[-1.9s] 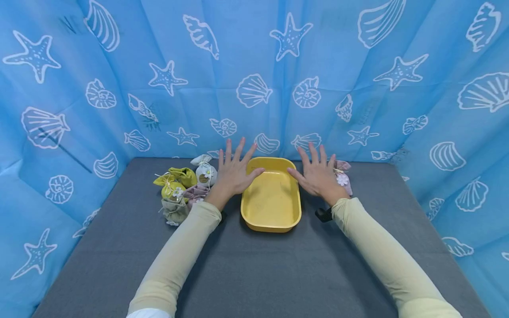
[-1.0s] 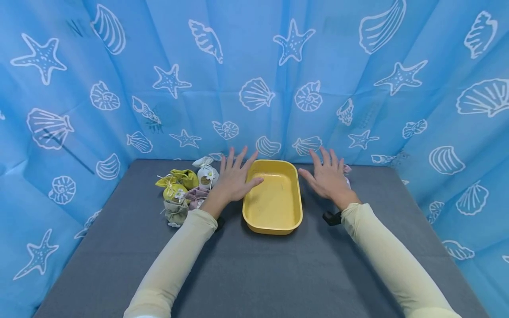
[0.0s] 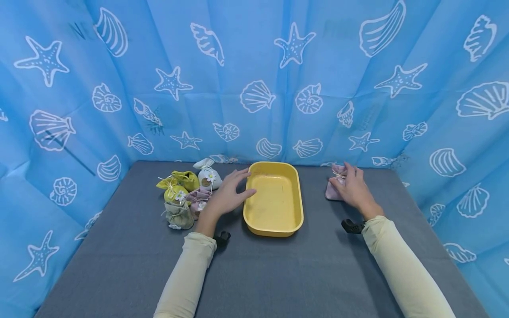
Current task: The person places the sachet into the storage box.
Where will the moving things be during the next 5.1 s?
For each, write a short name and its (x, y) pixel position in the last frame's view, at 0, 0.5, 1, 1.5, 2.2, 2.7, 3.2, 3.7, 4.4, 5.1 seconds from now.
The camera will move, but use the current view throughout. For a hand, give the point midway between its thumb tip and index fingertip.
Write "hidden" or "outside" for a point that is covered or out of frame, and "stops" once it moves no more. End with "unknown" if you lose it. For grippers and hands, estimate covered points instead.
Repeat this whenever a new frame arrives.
pink sachet with white flower: (334, 187) (333, 187) (332, 190) (330, 187) (313, 168) (292, 163) (281, 172) (279, 178) stops
right hand: (343, 170) (345, 175) (345, 178) (345, 175) (330, 157) (305, 150) (290, 160) (287, 167) (293, 166) (304, 192)

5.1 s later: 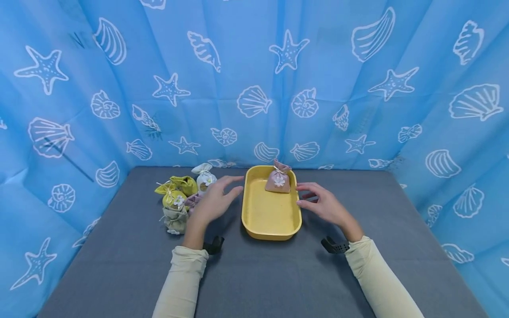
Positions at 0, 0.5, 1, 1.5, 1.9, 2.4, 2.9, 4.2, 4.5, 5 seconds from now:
pink sachet with white flower: (191, 203) (191, 203) (191, 203) (191, 203) (209, 209) (211, 194) (231, 177) (263, 169) (264, 171) (264, 174)
left hand: (248, 182) (236, 179) (213, 186) (208, 197) (207, 196) (208, 180) (227, 160) (267, 153) (271, 155) (273, 157)
right hand: (301, 195) (300, 204) stops

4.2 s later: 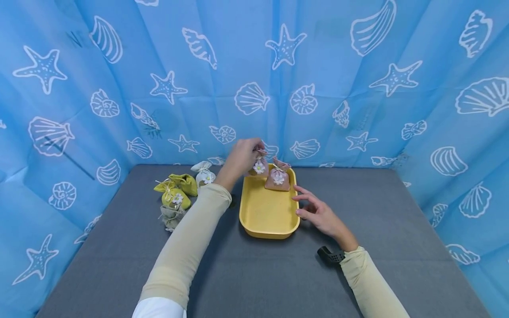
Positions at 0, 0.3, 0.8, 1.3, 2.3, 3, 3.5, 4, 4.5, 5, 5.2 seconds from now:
pink sachet with white flower: (259, 167) (261, 169) (262, 172) (262, 173) (257, 177) stops
white sachet with white flower: (204, 177) (204, 177) (204, 177) (204, 177) (204, 177) (204, 177) (204, 177) (211, 182) (214, 184) (218, 189) (221, 187)
left hand: (266, 151) (270, 153) (271, 155) (269, 159) (261, 159) (230, 158) (220, 162) (216, 164) (220, 171) (224, 181) (225, 179)

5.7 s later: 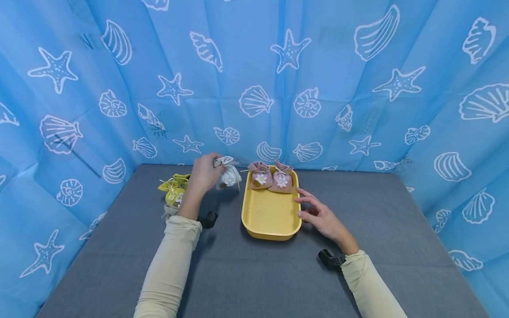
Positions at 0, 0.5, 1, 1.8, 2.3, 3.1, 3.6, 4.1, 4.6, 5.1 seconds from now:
white sachet with white flower: (229, 174) (242, 166) (265, 169) (280, 185) (284, 192) stops
yellow sachet with white flower: (182, 180) (182, 180) (182, 180) (182, 180) (182, 180) (182, 180) (182, 180) (182, 180) (182, 180) (197, 176)
left hand: (230, 162) (243, 155) (267, 157) (286, 176) (291, 182) (287, 173) (248, 170) (200, 169) (193, 172) (194, 178)

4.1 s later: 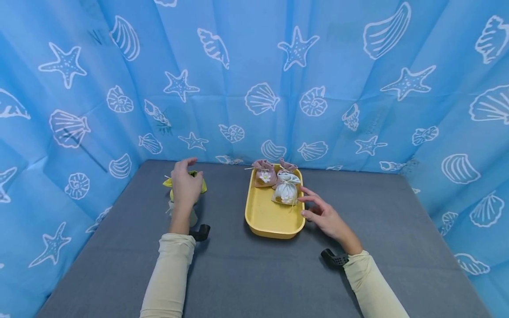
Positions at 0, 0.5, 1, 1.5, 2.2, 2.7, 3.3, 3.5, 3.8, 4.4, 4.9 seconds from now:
yellow sachet with white flower: (200, 183) (200, 183) (203, 174) (204, 171) (210, 179) (217, 173) (236, 172) (244, 173) (258, 173) (271, 179) (269, 186)
left hand: (205, 166) (197, 169) (199, 175) (205, 169) (211, 174) (217, 170) (235, 164) (246, 165) (260, 163) (275, 170) (271, 178)

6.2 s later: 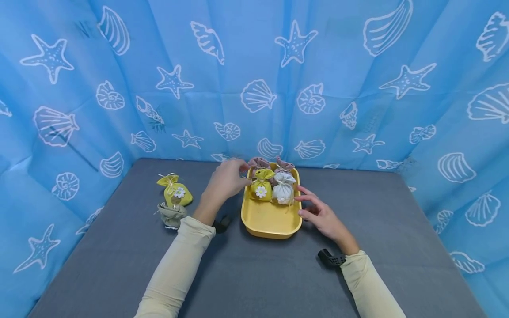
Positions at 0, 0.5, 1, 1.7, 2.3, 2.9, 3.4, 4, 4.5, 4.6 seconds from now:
yellow sachet with white flower: (177, 193) (177, 193) (177, 193) (177, 193) (174, 192) (172, 183) (172, 171) (196, 171) (234, 180) (242, 183)
left hand: (255, 176) (218, 167) (174, 165) (168, 174) (178, 183) (174, 176) (176, 166) (201, 163) (237, 168) (245, 171)

